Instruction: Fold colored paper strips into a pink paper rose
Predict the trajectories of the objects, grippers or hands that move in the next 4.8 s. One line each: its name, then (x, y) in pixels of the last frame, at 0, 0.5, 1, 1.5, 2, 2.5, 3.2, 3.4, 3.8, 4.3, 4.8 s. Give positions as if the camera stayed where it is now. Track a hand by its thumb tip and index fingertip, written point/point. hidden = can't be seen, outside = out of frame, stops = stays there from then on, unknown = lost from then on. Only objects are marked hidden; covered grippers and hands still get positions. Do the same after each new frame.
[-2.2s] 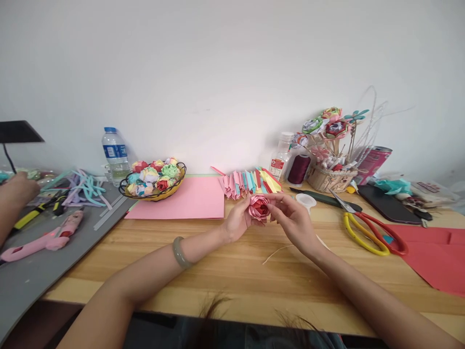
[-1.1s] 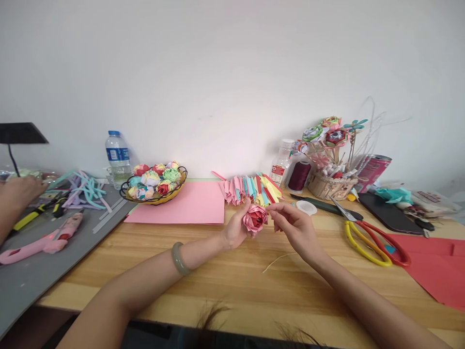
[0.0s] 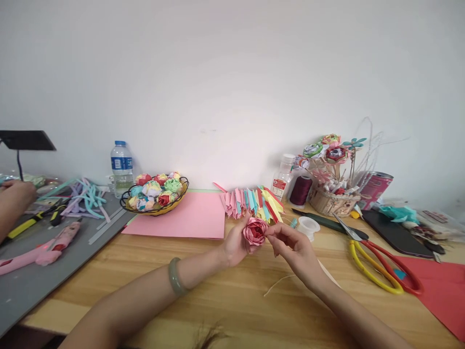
pink paper rose: (255, 233) (265, 224) stops
left hand: (250, 211)/(266, 228) (261, 222)/(265, 212) (268, 233)/(264, 215) (270, 238)/(269, 217) (269, 235)/(268, 216) (269, 236)/(268, 216) (270, 234)/(268, 214) (268, 232)/(267, 213) (269, 235)/(268, 213) (268, 232)/(267, 211) (265, 235)/(267, 213)
right hand: (269, 235)/(265, 238) (278, 223)/(274, 226) (274, 224)/(270, 229) (272, 227)/(271, 235) (271, 226)/(270, 235) (270, 229)/(269, 235) (274, 230)/(269, 232) (273, 229)/(268, 235) (271, 226)/(273, 239) (271, 229)/(271, 239) (267, 235)/(267, 239)

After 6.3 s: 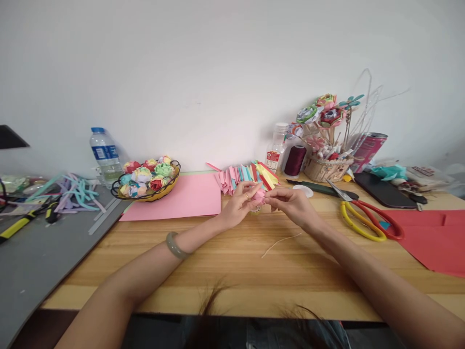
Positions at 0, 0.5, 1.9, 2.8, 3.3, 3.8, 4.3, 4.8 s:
left hand: (259, 203)/(266, 183) (260, 206)/(268, 187) (261, 202)/(262, 188) (257, 195)/(261, 185) (262, 201)/(263, 195) (258, 202)/(263, 192) (255, 201)/(260, 189) (253, 200)/(260, 187)

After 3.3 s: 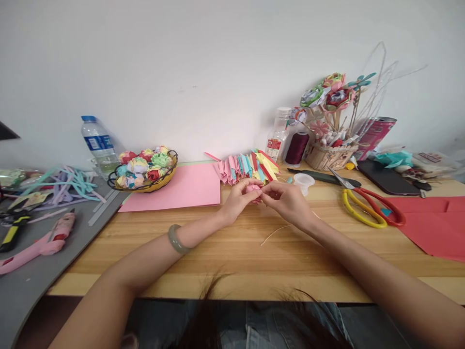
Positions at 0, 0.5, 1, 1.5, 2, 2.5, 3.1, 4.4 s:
left hand: (262, 190)/(264, 184) (258, 191)/(264, 182) (256, 190)/(260, 178) (254, 189)/(260, 176) (254, 190)/(260, 176) (259, 188)/(259, 175) (257, 188)/(259, 174) (261, 187)/(264, 174)
right hand: (262, 194)/(261, 198) (262, 194)/(258, 197) (260, 192)/(257, 198) (259, 193)/(258, 197) (260, 192)/(259, 198) (262, 194)/(259, 196) (258, 193)/(261, 199) (268, 184)/(269, 193)

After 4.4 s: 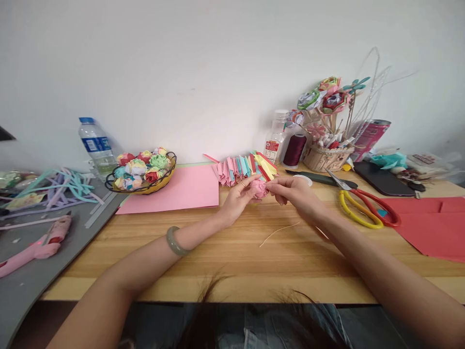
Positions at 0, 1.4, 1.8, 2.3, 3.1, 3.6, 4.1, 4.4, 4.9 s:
pink paper rose: (259, 189) (256, 186) (257, 184) (258, 187) (257, 189) (260, 191) (282, 182) (285, 197) (280, 198)
left hand: (259, 189)/(262, 175) (259, 193)/(265, 176) (260, 192)/(265, 174) (261, 190)/(258, 167) (262, 191)/(260, 172) (266, 195)/(263, 178) (287, 183)/(281, 172) (290, 202)/(285, 184) (284, 202)/(281, 185)
right hand: (266, 185)/(267, 194) (262, 190)/(262, 193) (263, 188)/(262, 191) (263, 190)/(265, 193) (262, 192)/(264, 196) (266, 195)/(268, 199) (287, 184)/(288, 190) (290, 200)/(290, 203) (286, 203)/(286, 205)

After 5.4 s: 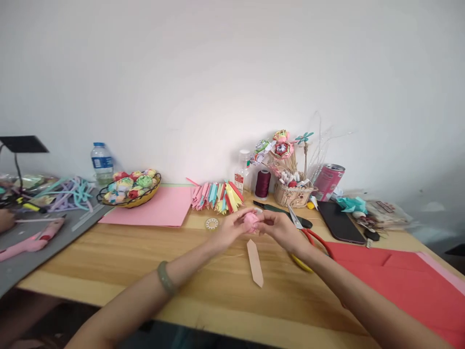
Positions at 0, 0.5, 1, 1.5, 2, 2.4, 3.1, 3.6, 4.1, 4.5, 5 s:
pink paper rose: (251, 222) (261, 220) (259, 225) (255, 229) (257, 226) (256, 225) (261, 227) (258, 224) (257, 223) (258, 223) (261, 225)
left hand: (253, 224)/(254, 208) (267, 225)/(267, 208) (258, 222)/(263, 210) (247, 211)/(266, 214) (252, 217)/(263, 211) (255, 221)/(259, 209) (265, 230)/(264, 214) (266, 232)/(259, 216) (264, 231)/(258, 213) (264, 231)/(259, 211) (265, 235)/(263, 209)
right hand: (252, 225)/(252, 228) (266, 226)/(268, 230) (264, 227)/(261, 225) (273, 228)/(270, 228) (265, 231)/(264, 230) (267, 230)/(263, 232) (269, 228)/(267, 230) (268, 228)/(265, 229) (267, 225)/(268, 232) (268, 225)/(268, 234) (269, 230)/(266, 234)

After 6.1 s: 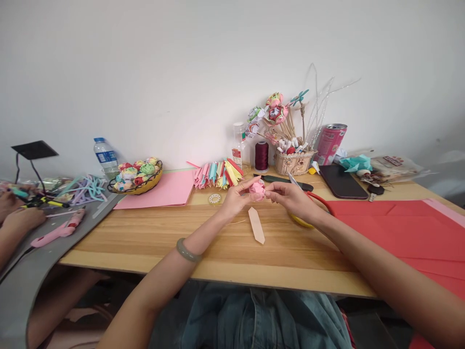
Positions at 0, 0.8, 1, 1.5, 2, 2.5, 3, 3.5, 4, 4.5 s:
pink paper rose: (257, 190) (258, 191) (258, 192) (257, 190) (259, 188) (271, 162) (271, 156) stops
left hand: (262, 197)/(260, 177) (262, 197)/(261, 179) (262, 196)/(262, 179) (262, 194)/(262, 179) (264, 194)/(262, 177) (276, 166)/(274, 154) (272, 155)/(271, 150) (265, 153)/(267, 151) (264, 155)/(266, 148) (268, 155)/(267, 149)
right hand: (263, 193)/(264, 198) (262, 195)/(259, 198) (261, 195)/(261, 200) (262, 193)/(263, 199) (262, 191)/(264, 196) (276, 164)/(276, 171) (274, 156)/(272, 162) (282, 153)/(278, 155) (279, 159)/(276, 161) (279, 159)/(278, 162)

